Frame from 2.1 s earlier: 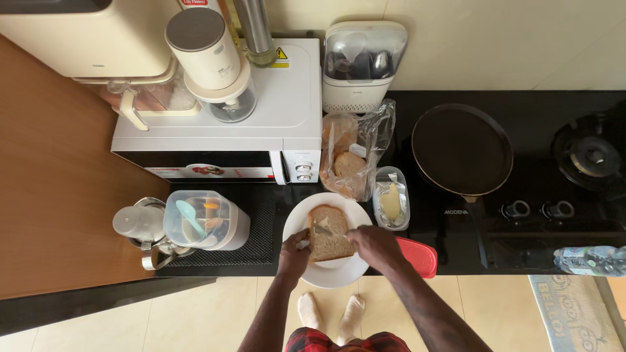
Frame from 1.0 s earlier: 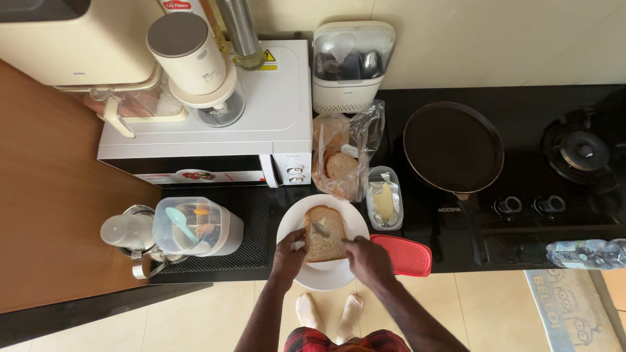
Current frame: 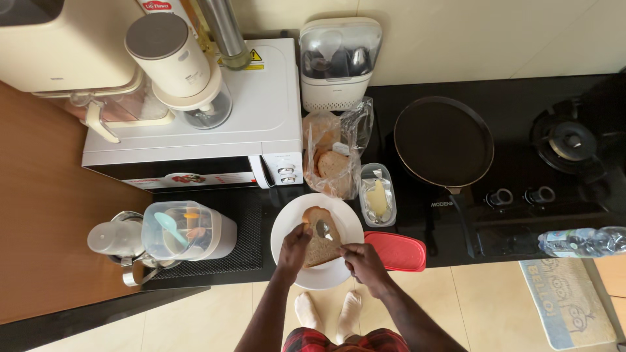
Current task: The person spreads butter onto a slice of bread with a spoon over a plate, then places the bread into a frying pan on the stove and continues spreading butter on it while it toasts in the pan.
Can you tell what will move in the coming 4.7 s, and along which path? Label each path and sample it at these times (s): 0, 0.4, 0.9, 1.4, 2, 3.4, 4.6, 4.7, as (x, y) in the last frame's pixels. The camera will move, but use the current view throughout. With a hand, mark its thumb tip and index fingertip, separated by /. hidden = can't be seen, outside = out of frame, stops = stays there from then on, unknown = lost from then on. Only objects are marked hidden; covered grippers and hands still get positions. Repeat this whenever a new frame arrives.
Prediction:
metal spoon: (332, 240) (331, 238) (326, 239) (324, 238) (335, 251) (387, 206) (381, 212) (383, 212)
left hand: (311, 230)/(314, 234) (307, 233)/(313, 232) (304, 234)/(313, 228) (302, 232)/(312, 226) (299, 229)/(309, 221) (359, 228)/(355, 213) (369, 214)/(362, 200) (369, 214)/(363, 199)
right hand: (342, 252)/(335, 254) (345, 251)/(335, 255) (344, 259)/(339, 246) (342, 256)/(338, 248) (353, 269)/(349, 265) (395, 231)/(392, 222) stops

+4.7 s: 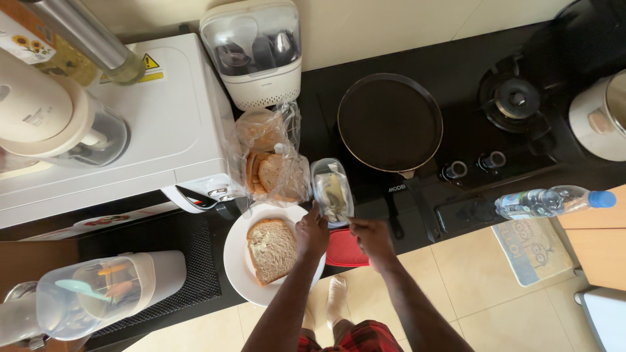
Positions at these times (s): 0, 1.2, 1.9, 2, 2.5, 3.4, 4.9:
metal spoon: (340, 211) (346, 205) (306, 259) (304, 260) (301, 268) (320, 270) (307, 261)
left hand: (325, 216)/(317, 200) (324, 221)/(312, 209) (267, 273)/(251, 266) (269, 272)/(257, 265) (277, 265)/(282, 260) (275, 269)/(282, 261) (276, 277)/(274, 259)
right hand: (353, 227)/(347, 219) (362, 228)/(357, 215) (327, 279)/(322, 266) (324, 281)/(320, 268) (319, 300)/(310, 279) (345, 305)/(332, 284) (327, 278)/(318, 279)

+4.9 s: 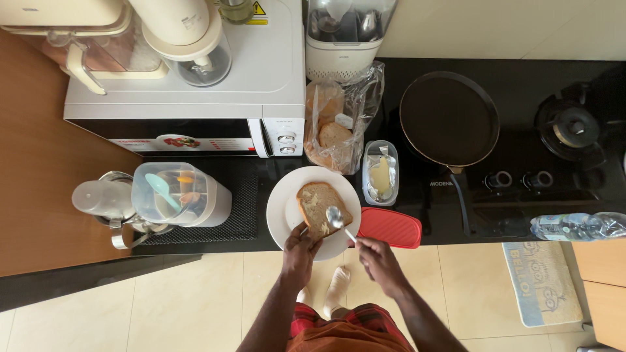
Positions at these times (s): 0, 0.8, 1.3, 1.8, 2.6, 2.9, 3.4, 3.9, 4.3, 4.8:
metal spoon: (343, 228) (327, 233) (337, 241) (336, 236) (330, 249) (325, 237) (332, 236) (334, 231) (337, 227) (339, 220)
right hand: (360, 246)/(349, 247) (344, 247)/(343, 249) (353, 257)/(348, 257) (350, 253)/(347, 247) (350, 262)/(345, 259) (344, 262)/(342, 257) (345, 252)/(339, 254) (348, 245)/(336, 246) (348, 244)/(338, 245) (354, 237)/(350, 235)

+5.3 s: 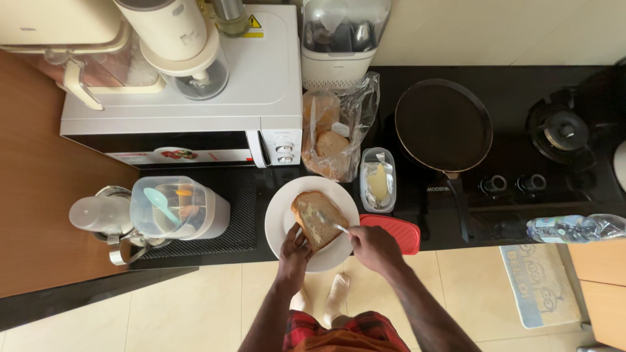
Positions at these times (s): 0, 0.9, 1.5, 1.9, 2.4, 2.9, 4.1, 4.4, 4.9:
slice of brown bread: (319, 219) (320, 225) (322, 225) (323, 221) (321, 221) (318, 212) (309, 210) (308, 209) (318, 204)
metal spoon: (335, 225) (327, 238) (332, 239) (326, 231) (325, 234) (331, 238) (329, 241) (335, 236) (343, 240)
left hand: (309, 246)/(302, 220) (290, 220)/(301, 218) (298, 220)/(308, 215) (297, 217)/(306, 212) (297, 216)/(308, 212) (293, 215)/(300, 208) (290, 216)/(297, 206) (290, 216)/(295, 207) (289, 209)/(299, 197)
right hand: (353, 237)/(352, 238) (348, 250)/(346, 254) (354, 245)/(350, 247) (343, 252)/(339, 238) (350, 262)/(341, 238) (351, 262)/(343, 242) (344, 262)/(333, 263) (352, 258)/(340, 260) (370, 260)/(361, 247)

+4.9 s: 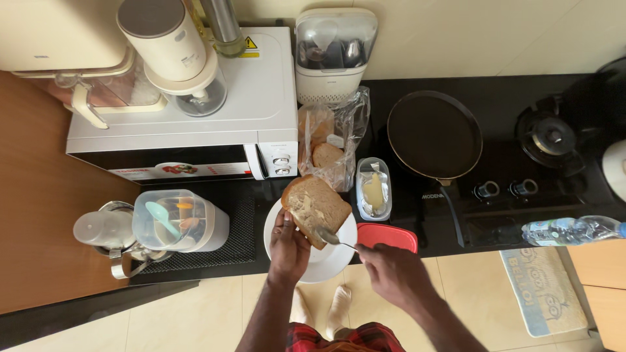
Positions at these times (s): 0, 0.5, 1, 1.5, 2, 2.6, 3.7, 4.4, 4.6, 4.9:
slice of brown bread: (315, 209) (308, 212) (306, 214) (311, 222) (315, 221) (315, 220) (322, 223) (314, 226) (309, 225) (300, 224)
metal spoon: (340, 242) (332, 245) (333, 239) (332, 235) (334, 226) (339, 224) (331, 228) (309, 248) (317, 246) (313, 261)
left hand: (287, 214)/(296, 202) (278, 216)/(288, 204) (274, 221)/(284, 209) (279, 221)/(290, 209) (283, 222)/(296, 209) (285, 220)/(296, 208) (283, 213)/(304, 197) (277, 224)/(295, 210) (275, 223)/(294, 211) (265, 225)/(279, 206)
right hand: (367, 260)/(358, 249) (363, 266)/(351, 253) (364, 262)/(350, 244) (362, 262)/(350, 245) (363, 253)/(353, 236) (365, 246)/(350, 244) (361, 257)/(352, 240) (329, 273)/(325, 254) (341, 275)/(332, 249) (342, 290)/(334, 262)

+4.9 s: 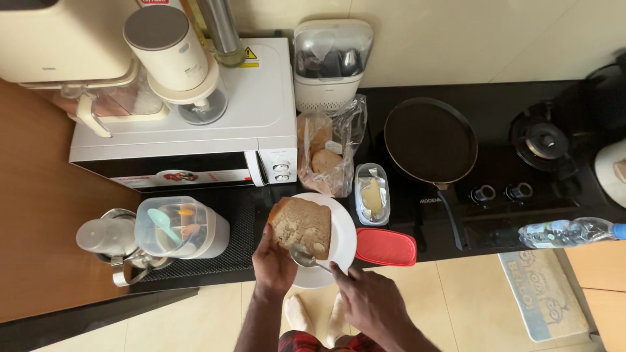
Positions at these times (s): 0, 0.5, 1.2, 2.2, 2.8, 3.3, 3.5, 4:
slice of brown bread: (301, 228) (300, 240) (310, 245) (309, 238) stops
metal spoon: (315, 263) (346, 269) (390, 212) (382, 205) stops
left hand: (267, 229)/(281, 211) (266, 236)/(282, 223) (303, 242)/(292, 228) (370, 213)/(362, 193) stops
right hand: (344, 292)/(336, 264) (368, 298)/(360, 274) (401, 235)/(398, 220) (386, 237)/(388, 215) (389, 229)/(385, 212) (390, 224)/(385, 210) (391, 226)/(384, 211) (386, 227)/(380, 214)

